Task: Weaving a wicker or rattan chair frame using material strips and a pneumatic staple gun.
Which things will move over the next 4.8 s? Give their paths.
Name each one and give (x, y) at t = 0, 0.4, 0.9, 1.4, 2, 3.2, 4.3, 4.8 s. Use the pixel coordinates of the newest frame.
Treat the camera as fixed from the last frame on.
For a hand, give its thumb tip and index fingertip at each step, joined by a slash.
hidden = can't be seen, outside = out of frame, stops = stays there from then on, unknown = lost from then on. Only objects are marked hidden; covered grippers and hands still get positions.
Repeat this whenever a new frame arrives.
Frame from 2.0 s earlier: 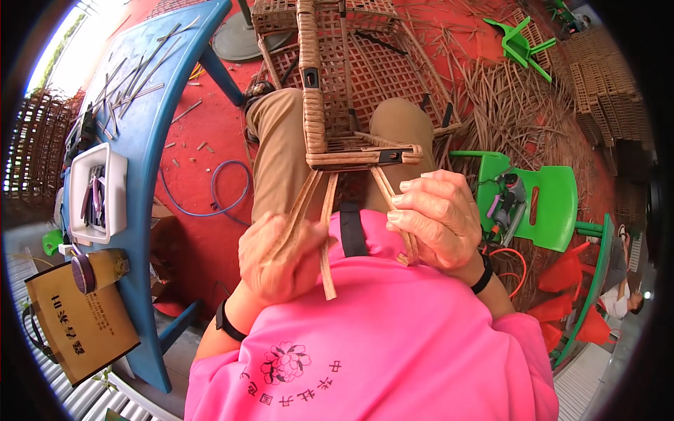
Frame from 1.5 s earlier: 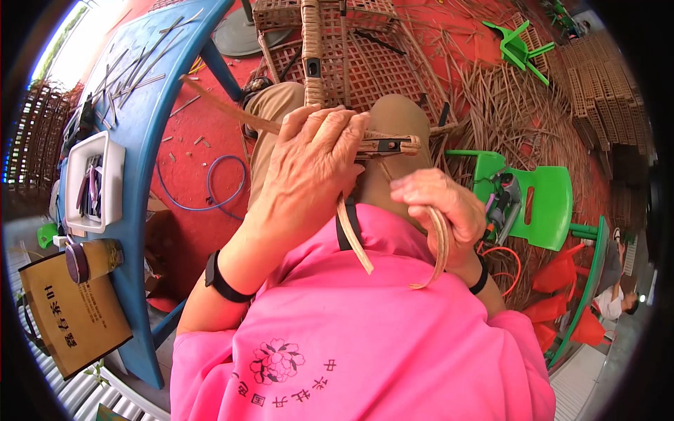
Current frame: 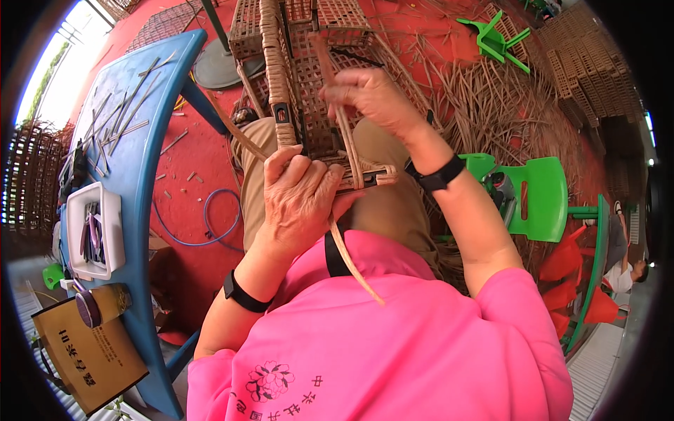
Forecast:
woven wicker chair frame: (286, 105) (288, 100) (286, 32) (282, 62) (280, 107) (280, 121) (278, 118) (283, 126)
flat tan rattan strip: (339, 111) (334, 120) (345, 56) (371, 91) (361, 93) (328, 156) (354, 175) (339, 197)
left hand: (354, 193)/(339, 171) (351, 201)/(351, 160) (354, 191)/(350, 171) (353, 187)/(339, 169) (362, 191)/(341, 176) (346, 201)/(346, 173) (335, 194)/(348, 175) (338, 279)/(342, 231)
right hand: (324, 90)/(325, 100) (324, 111)/(318, 116) (354, 76)/(329, 99) (398, 121)/(362, 153) (398, 101)/(329, 140) (313, 142)/(317, 149) (347, 186)/(337, 149) (353, 188)/(331, 165)

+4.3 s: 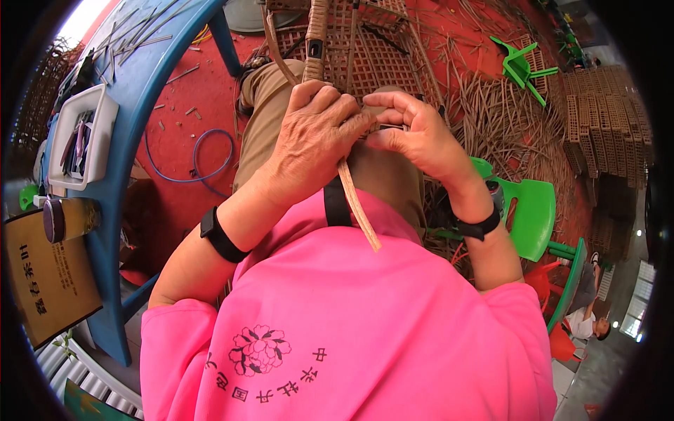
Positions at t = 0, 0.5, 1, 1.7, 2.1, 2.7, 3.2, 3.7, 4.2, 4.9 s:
flat tan rattan strip: (375, 126) (355, 143) (359, 146) (392, 222) (398, 242) (356, 175) (371, 194) (343, 198) (366, 224) (436, 165)
left hand: (354, 138)/(373, 122) (330, 230)/(345, 182) (356, 173)/(351, 157) (382, 213)/(393, 205) (385, 246)/(406, 230) (336, 165)/(345, 161) (336, 216)/(360, 221) (301, 253)/(316, 261) (338, 254)/(360, 229) (394, 180)/(406, 174)
right hand: (367, 134)/(363, 99) (373, 135)/(354, 112) (372, 129)/(353, 115) (369, 123)/(352, 115) (368, 122)/(354, 117) (366, 123)/(354, 118) (364, 124)/(351, 116) (363, 156)/(362, 112) (357, 138)/(365, 113) (366, 139)/(368, 114)

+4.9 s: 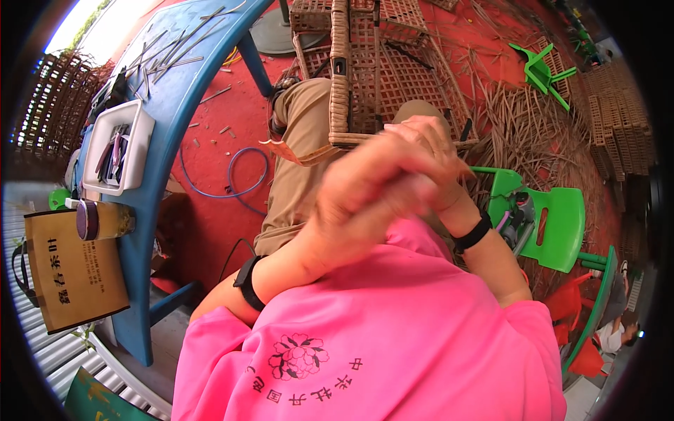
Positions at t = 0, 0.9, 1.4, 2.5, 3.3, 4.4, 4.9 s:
woven wicker chair frame: (344, 69) (343, 71) (342, 69) (344, 69) (364, 139) (342, 66) (340, 73)
flat tan rattan strip: (455, 168) (374, 170) (381, 175) (359, 204) (412, 108) (380, 142) (375, 160)
left hand: (416, 185)/(428, 179) (353, 164)/(357, 157) (352, 154)/(361, 144) (312, 244)/(324, 301) outside/(415, 8) (383, 153)/(382, 131) (361, 189)/(368, 179)
right hand: (392, 152)/(392, 126) (389, 152)/(386, 126) (390, 154)/(386, 126) (383, 147)/(381, 126) (380, 138)/(391, 132) (389, 145)/(379, 125) (388, 141)/(354, 128)

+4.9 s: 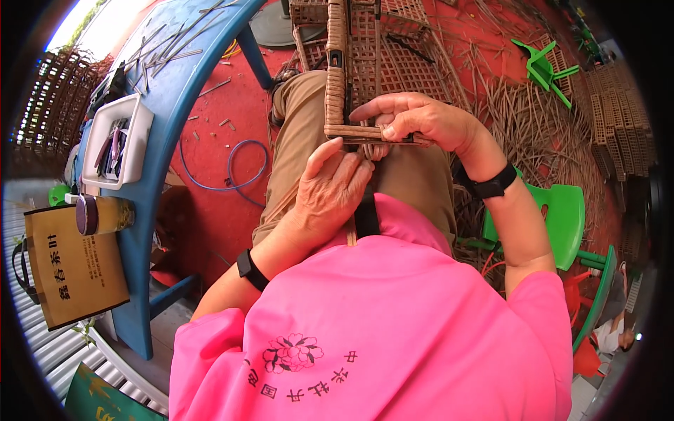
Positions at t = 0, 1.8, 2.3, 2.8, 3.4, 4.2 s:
flat tan rattan strip: (374, 153) (400, 190) (371, 161) (368, 156) (378, 157) (374, 157)
left hand: (360, 182)/(367, 172) (390, 205)/(404, 194) (363, 163)/(366, 158) (357, 157)/(362, 149) (349, 143)/(357, 134) (349, 153)/(360, 170)
right hand: (387, 134)/(354, 121) (382, 133)/(358, 124) (384, 133)/(364, 122) (384, 134)/(364, 123) (380, 142)/(354, 138) (379, 139)/(354, 142)

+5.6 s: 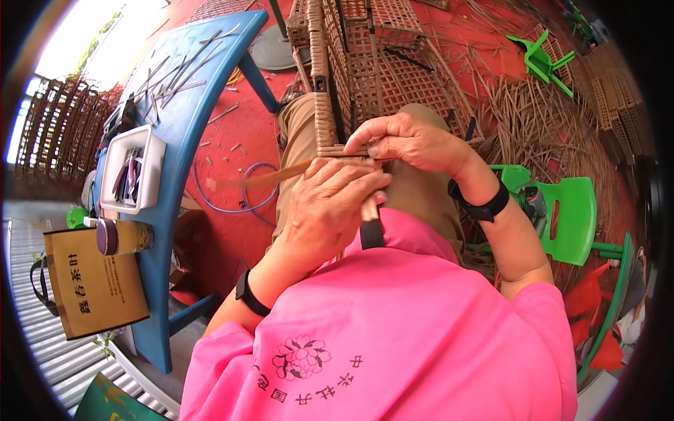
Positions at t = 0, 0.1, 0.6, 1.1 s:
woven wicker chair frame: (329, 82) (329, 81) (327, 53) (324, 39)
flat tan rattan strip: (370, 205) (353, 197) (362, 131) (355, 126)
left hand: (374, 197)/(382, 181) (366, 201)/(370, 190) (365, 109)/(355, 105) (368, 98)/(361, 80)
right hand: (371, 153)/(347, 152) (371, 153)/(348, 152) (372, 140)/(369, 118) (369, 162)/(365, 142)

